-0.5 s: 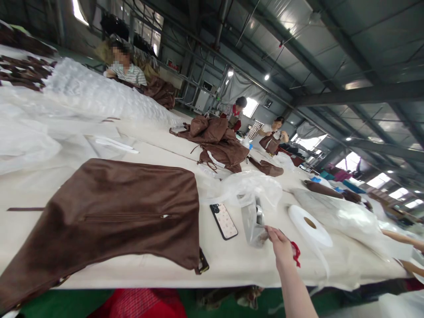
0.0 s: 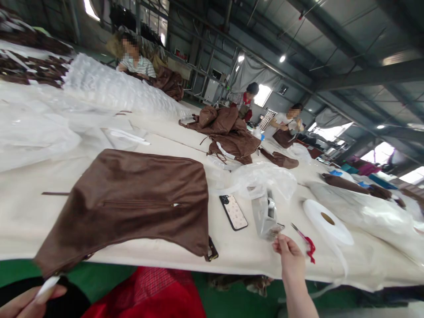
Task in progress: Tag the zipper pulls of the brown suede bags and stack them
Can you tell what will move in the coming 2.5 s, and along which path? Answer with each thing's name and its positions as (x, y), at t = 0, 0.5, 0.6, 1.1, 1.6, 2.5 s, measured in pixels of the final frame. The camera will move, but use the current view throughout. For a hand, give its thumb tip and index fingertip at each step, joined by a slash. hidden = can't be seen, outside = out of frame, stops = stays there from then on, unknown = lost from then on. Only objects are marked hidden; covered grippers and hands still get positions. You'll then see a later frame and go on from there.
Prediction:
white wrapping strip: hidden (41, 299) (40, 295) (33, 302) (27, 308) (41, 307)
right hand: (283, 238)/(282, 240) (92, 317)/outside (66, 312)/outside (28, 305)/(52, 311) (34, 302)/outside (31, 312)/outside

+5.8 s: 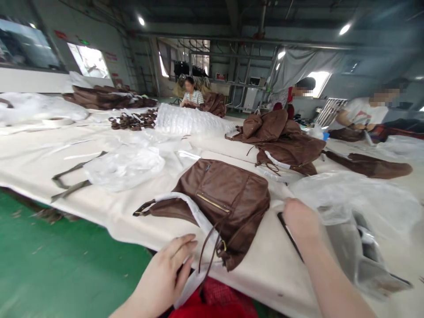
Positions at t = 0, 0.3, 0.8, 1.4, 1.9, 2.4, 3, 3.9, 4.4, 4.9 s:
brown suede bag: (222, 201) (223, 200) (219, 204) (220, 202) (216, 207) (209, 216) (213, 211) (221, 204) (229, 205) (228, 204)
white wrapping strip: hidden (254, 221) (250, 233) (170, 271) (159, 278) (151, 311) (152, 311) (175, 295) (158, 295) (173, 281)
left hand: (189, 259)/(200, 245) (185, 215)/(199, 201) (140, 317)/(169, 283) (183, 230)/(185, 237) (171, 272)/(159, 283) (159, 312)/outside (166, 316)/outside (191, 275)/(174, 291) (186, 259)/(169, 274) (205, 241)/(188, 253)
right hand: (294, 206)/(289, 204) (259, 246)/(249, 235) (252, 257)/(247, 242) (219, 261)/(214, 245) (210, 251)/(214, 262) (209, 277)/(213, 274) (193, 262)/(197, 261) (217, 240)/(212, 259) (223, 236)/(220, 225) (225, 234)/(218, 223)

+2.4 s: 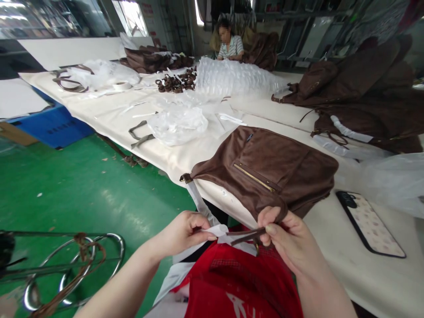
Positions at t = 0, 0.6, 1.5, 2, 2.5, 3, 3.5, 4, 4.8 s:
brown suede bag: (272, 172) (271, 171) (277, 166) (283, 169) (280, 169) (283, 167) (282, 167) (283, 166) (279, 168)
white wrapping strip: (209, 234) (210, 234) (227, 230) (213, 226) (225, 220) (223, 221) (234, 206) (241, 203) (271, 191)
left hand: (215, 236)/(209, 240) (222, 241)/(214, 242) (240, 221)/(226, 228) (233, 208)/(219, 215) (251, 198)/(236, 203) (255, 198)/(240, 205) (262, 192)/(249, 200) (265, 192)/(251, 201) (274, 192)/(262, 197)
right hand: (266, 226)/(267, 225) (245, 211)/(246, 211) (267, 200)/(258, 214) (271, 198)/(268, 187) (271, 197)/(263, 186) (266, 200)/(258, 195) (277, 195)/(274, 185) (276, 193)/(271, 189) (287, 197)/(280, 186)

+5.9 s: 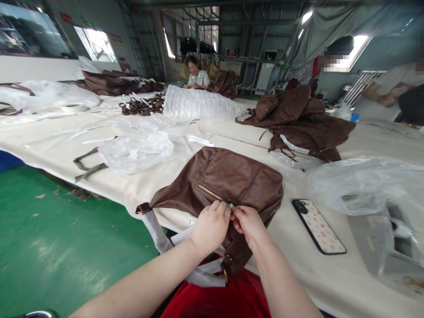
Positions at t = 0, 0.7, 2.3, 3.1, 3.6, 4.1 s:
white wrapping strip: (231, 207) (229, 209) (229, 213) (226, 211) (223, 223) (226, 224)
left hand: (227, 215)/(228, 212) (224, 213)/(226, 221) (224, 216)/(225, 225) (221, 215)/(223, 225) (226, 226)/(222, 234) (225, 226)/(226, 240)
right hand: (228, 206)/(232, 216) (229, 208)/(228, 216) (414, 302)/(410, 302) (225, 214)/(226, 223) (224, 229)/(221, 234) (226, 227)/(225, 237)

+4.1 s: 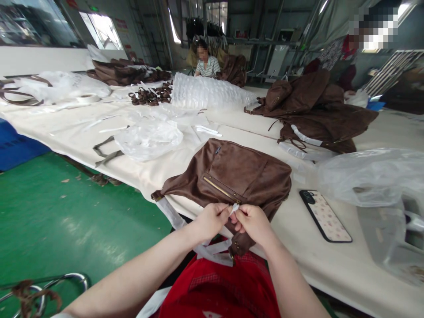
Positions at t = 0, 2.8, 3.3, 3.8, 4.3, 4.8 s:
brown suede bag: (235, 178) outside hidden hidden hidden hidden
brown suede bag: (325, 129) (325, 129) (323, 123) (293, 124) (266, 137) (230, 174)
brown suede bag: hidden hidden (334, 140) (322, 144) (311, 147) (295, 142)
right hand: (233, 211)/(232, 220) (333, 114)/(332, 118) (296, 129)/(300, 129) (304, 70)/(300, 71) (218, 202)/(219, 201) unknown

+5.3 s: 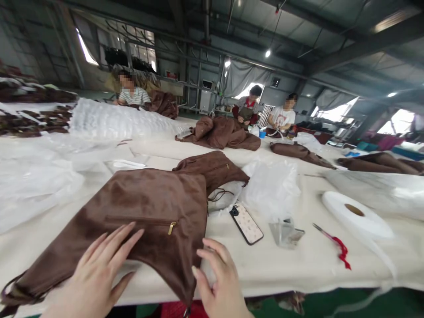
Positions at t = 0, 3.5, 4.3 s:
brown suede bag: (136, 225) (148, 212) (148, 212)
left hand: (130, 263)/(143, 234) (28, 193)/(32, 194) (264, 238)/(274, 224)
right hand: (204, 271)/(201, 252) (238, 238)/(239, 230) (289, 254)/(286, 244)

